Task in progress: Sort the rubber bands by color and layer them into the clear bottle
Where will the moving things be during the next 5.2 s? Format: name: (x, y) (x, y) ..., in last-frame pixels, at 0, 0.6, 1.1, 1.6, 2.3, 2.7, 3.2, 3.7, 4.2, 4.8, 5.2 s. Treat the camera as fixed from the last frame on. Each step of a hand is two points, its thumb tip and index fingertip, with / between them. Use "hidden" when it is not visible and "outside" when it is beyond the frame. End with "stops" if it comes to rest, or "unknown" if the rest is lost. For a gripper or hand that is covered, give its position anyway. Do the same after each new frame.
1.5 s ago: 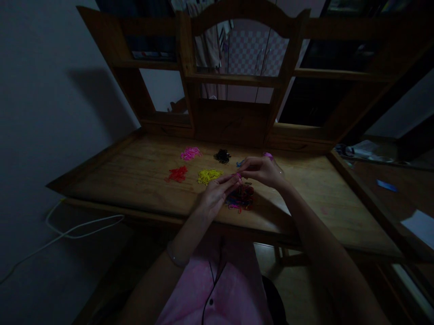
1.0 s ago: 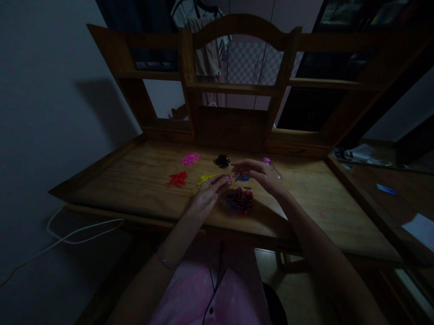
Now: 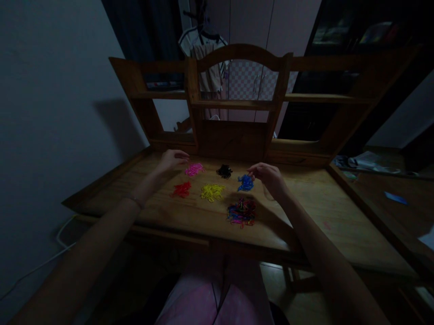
pink rubber band: hidden hidden hidden hidden (237, 199) (232, 198) (207, 197) (218, 192) (197, 201) (188, 186) (192, 162)
black rubber band: hidden hidden hidden hidden hidden hidden (218, 187) (220, 190) (223, 168) hidden hidden
left hand: (191, 162)/(189, 157) (241, 202)/(251, 199) (240, 202)/(245, 204) (238, 204)/(242, 203) (238, 200)/(237, 197) (232, 199)/(231, 195) (208, 197)/(206, 195) (219, 192)/(217, 190) (196, 201)/(196, 200) (188, 186)/(188, 183) (191, 163)/(195, 161)
right hand: (258, 168)/(250, 171) (260, 167)/(252, 171) (254, 174)/(250, 177) (247, 210)/(243, 204) (241, 199)/(239, 199) (241, 195)/(240, 195) (223, 193)/(218, 187) (224, 192)/(221, 189) (226, 169)/(224, 169) (239, 166)/(238, 167) (257, 202)/(253, 202)

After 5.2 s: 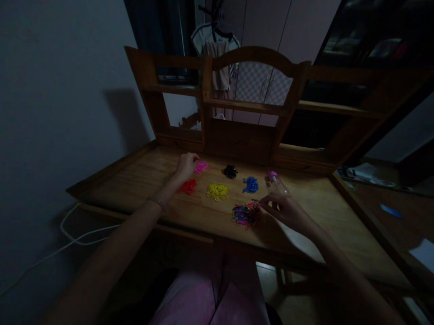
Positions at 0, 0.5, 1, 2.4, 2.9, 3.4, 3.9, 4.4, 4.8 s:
blue rubber band: hidden hidden hidden (236, 209) (240, 205) (254, 183) hidden hidden hidden
left hand: (198, 161)/(202, 159) (227, 202)/(231, 201) (230, 213)/(233, 213) stops
right hand: (265, 205)/(260, 205) (245, 218)/(239, 211) (247, 209)/(247, 209) (241, 219)/(239, 215) (243, 207)/(245, 206) (255, 183)/(256, 184) (264, 194)/(262, 192) (259, 222)/(255, 219) (259, 219)/(258, 218)

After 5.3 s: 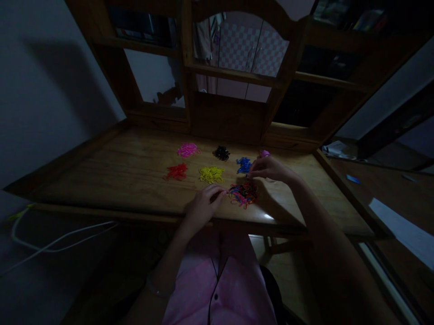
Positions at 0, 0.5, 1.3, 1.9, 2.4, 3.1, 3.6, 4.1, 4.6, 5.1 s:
left hand: (225, 192)/(229, 195) (225, 193)/(229, 194) (226, 192)/(230, 196) (226, 193)/(230, 195) (226, 194)/(230, 195) (238, 195)/(244, 190) (230, 197)/(235, 195) (232, 189)/(238, 187) (236, 187)/(235, 183) (235, 188)/(229, 184)
right hand: (250, 177)/(250, 176) (256, 175)/(251, 175) (250, 185)/(246, 183) (245, 195)/(239, 192) (244, 196)/(240, 189) (237, 158)/(237, 156) (230, 149)/(226, 147) (254, 153)/(249, 151) (247, 168)/(242, 167) (238, 182)/(234, 183)

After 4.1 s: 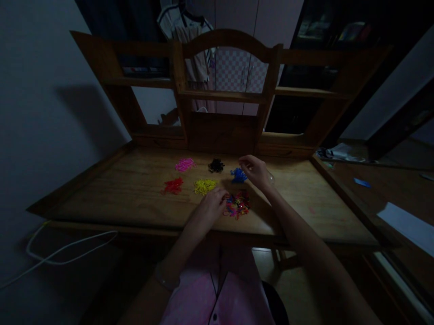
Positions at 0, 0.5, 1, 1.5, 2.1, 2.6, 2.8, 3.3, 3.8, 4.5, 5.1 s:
blue rubber band: hidden (227, 194) (225, 192) (241, 172) hidden hidden hidden hidden hidden hidden hidden
left hand: (225, 200)/(231, 197) (227, 198)/(226, 194) (225, 199)/(220, 195) (227, 200)/(223, 197) (228, 202)/(225, 198) (216, 169)/(222, 166) (217, 169)/(223, 167) (233, 197)/(237, 198) (234, 199)/(237, 201) (232, 195)/(232, 195) (232, 192)/(234, 191)
right hand: (243, 163)/(238, 162) (236, 179)/(232, 178) (227, 193)/(225, 194) (243, 172)/(243, 174) (247, 162)/(248, 169) (249, 160)/(249, 168) (251, 159)/(251, 168) (249, 160)/(250, 169) (243, 194)/(241, 194) (239, 199)/(236, 195) (239, 197)/(236, 197)

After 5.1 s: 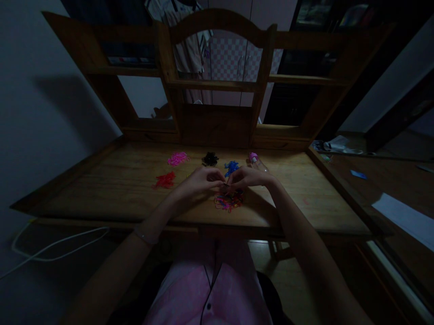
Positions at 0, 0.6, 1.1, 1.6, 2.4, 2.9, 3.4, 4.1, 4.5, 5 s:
small bunch of pink rubber bands: hidden hidden hidden hidden (214, 203) (214, 199) (224, 190) (184, 161) (172, 156) hidden
left hand: (224, 185)/(226, 184) (211, 163)/(213, 160) unknown
right hand: (231, 190)/(228, 190) (229, 197)/(227, 193) (228, 190)/(227, 189) (227, 186)/(228, 185) (227, 208)/(227, 205) (230, 205)/(226, 203) (226, 193)/(225, 190) (229, 165)/(225, 170) (232, 164)/(228, 169) (235, 160)/(231, 164)

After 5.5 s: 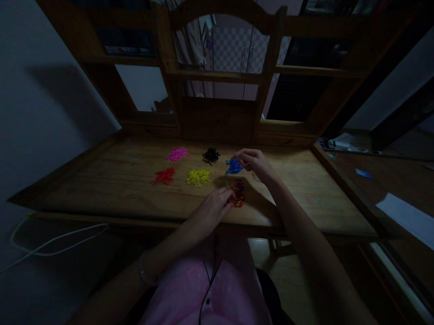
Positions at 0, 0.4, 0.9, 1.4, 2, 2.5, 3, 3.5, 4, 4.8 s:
red rubber band: hidden hidden hidden (239, 181) (160, 175) hidden hidden hidden hidden hidden
left hand: (234, 202)/(237, 202) (241, 205)/(249, 202) (240, 201)/(243, 206) (238, 179)/(240, 179) (159, 174)/(161, 171) (164, 176)/(170, 171) (217, 201)/(223, 200) (216, 200)/(220, 202) (214, 198)/(219, 201) (213, 194)/(217, 188)
right hand: (239, 155)/(234, 159) (239, 154)/(233, 159) (239, 154)/(234, 158) (239, 154)/(234, 158) (238, 158)/(234, 164) (239, 168)/(237, 169) (247, 185)/(241, 184) (244, 184)/(240, 181) (212, 170)/(213, 169) (243, 175)/(242, 175)

